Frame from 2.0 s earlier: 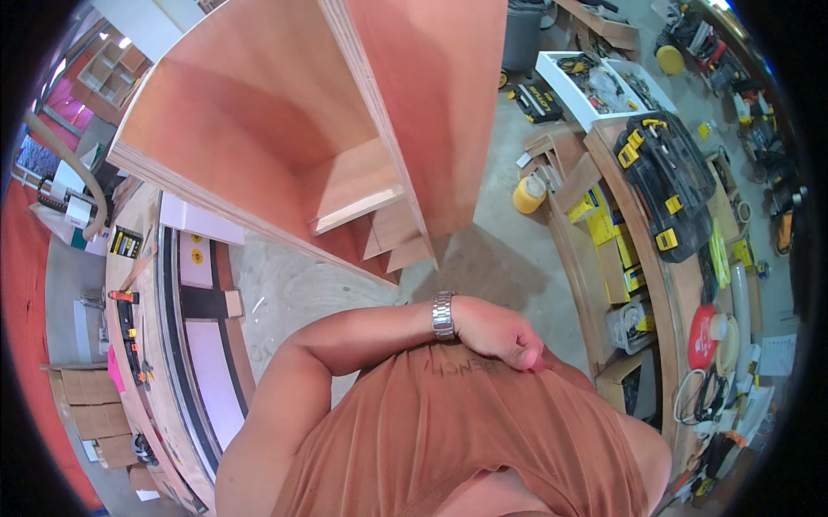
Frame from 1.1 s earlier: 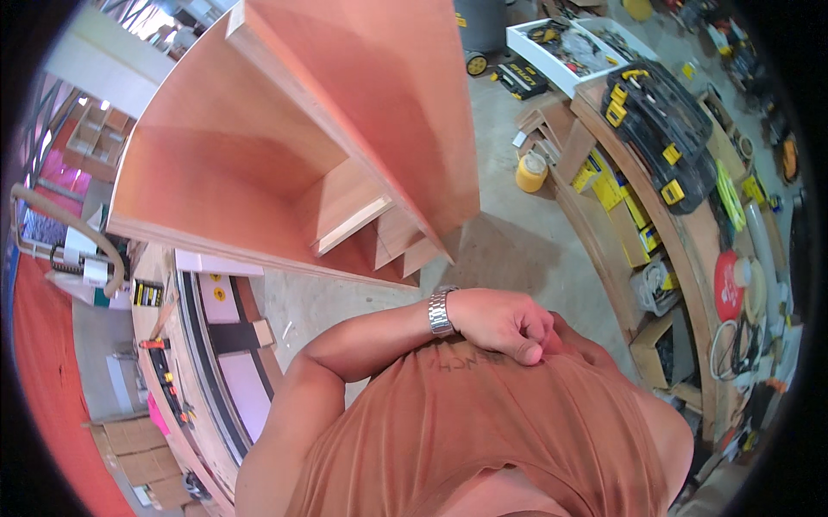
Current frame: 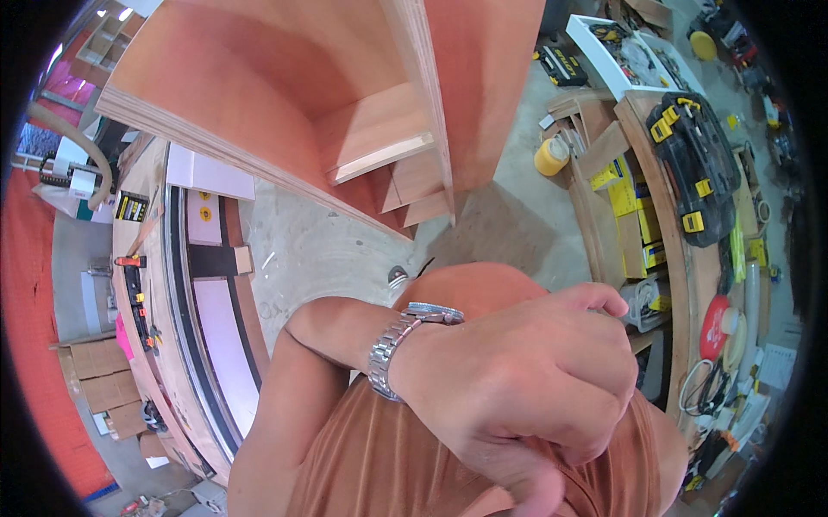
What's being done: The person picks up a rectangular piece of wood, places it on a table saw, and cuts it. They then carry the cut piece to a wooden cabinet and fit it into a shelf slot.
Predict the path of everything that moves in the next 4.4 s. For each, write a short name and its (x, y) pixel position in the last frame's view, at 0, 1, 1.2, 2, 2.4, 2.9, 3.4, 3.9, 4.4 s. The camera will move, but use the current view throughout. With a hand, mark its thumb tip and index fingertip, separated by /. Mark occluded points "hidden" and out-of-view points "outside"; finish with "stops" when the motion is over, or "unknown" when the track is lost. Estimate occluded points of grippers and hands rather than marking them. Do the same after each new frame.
right hand: (525, 300)/(532, 302) (515, 305)/(523, 308) (519, 306)/(527, 307) (521, 285)/(528, 279) (521, 267)/(526, 261) (526, 278)/(531, 272) (463, 221)/(463, 211) (404, 159)/(375, 111) (380, 143)/(375, 113)

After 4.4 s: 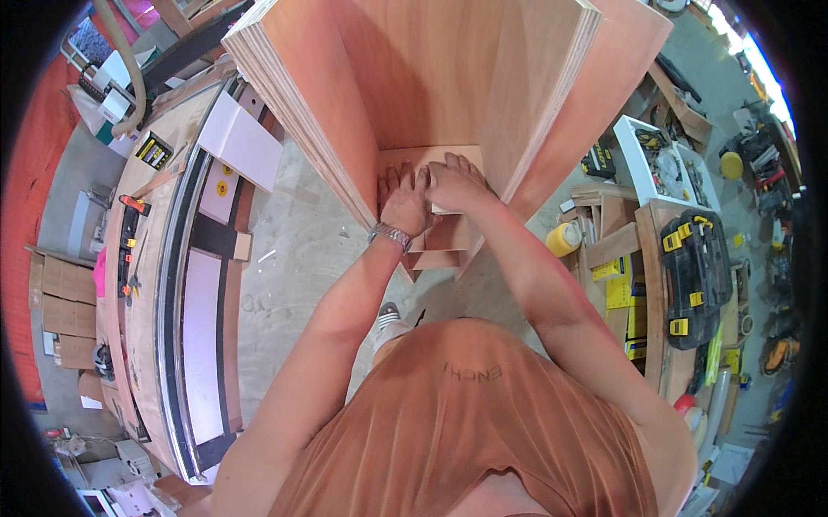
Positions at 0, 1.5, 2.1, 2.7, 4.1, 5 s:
left hand: (433, 217)/(423, 165) (415, 184)/(412, 183) (426, 148)/(411, 135) (425, 153)/(421, 141) (427, 196)/(451, 164) (427, 202)/(452, 161)
right hand: (432, 189)/(434, 159) (421, 184)/(425, 171) (413, 211)/(420, 182) (426, 212)/(432, 189) (439, 235)/(440, 207) (443, 241)/(450, 228)

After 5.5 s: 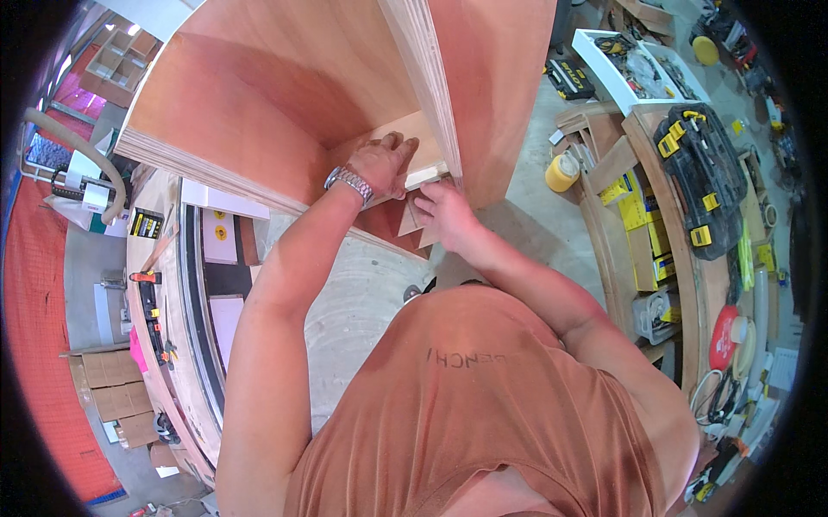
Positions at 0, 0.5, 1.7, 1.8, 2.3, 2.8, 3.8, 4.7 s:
small rectangular plywood shelf piece: (392, 158) (394, 154) (382, 137) (384, 137) (386, 149) (409, 166) (413, 224) (423, 461)
left hand: (399, 191)/(412, 140) (404, 192)/(411, 141) (386, 153)/(388, 143) (384, 152)/(387, 143) (372, 179)/(383, 159) (373, 198)/(397, 162) (309, 170)/(235, 148) (452, 304)/(441, 270)
right hand: (421, 186)/(422, 182) (432, 159)/(427, 173) (431, 176)/(443, 142) (431, 148)/(458, 104) (401, 102)/(425, 48) (460, 209)/(475, 160) (435, 239)/(444, 218) (427, 457)/(428, 458)

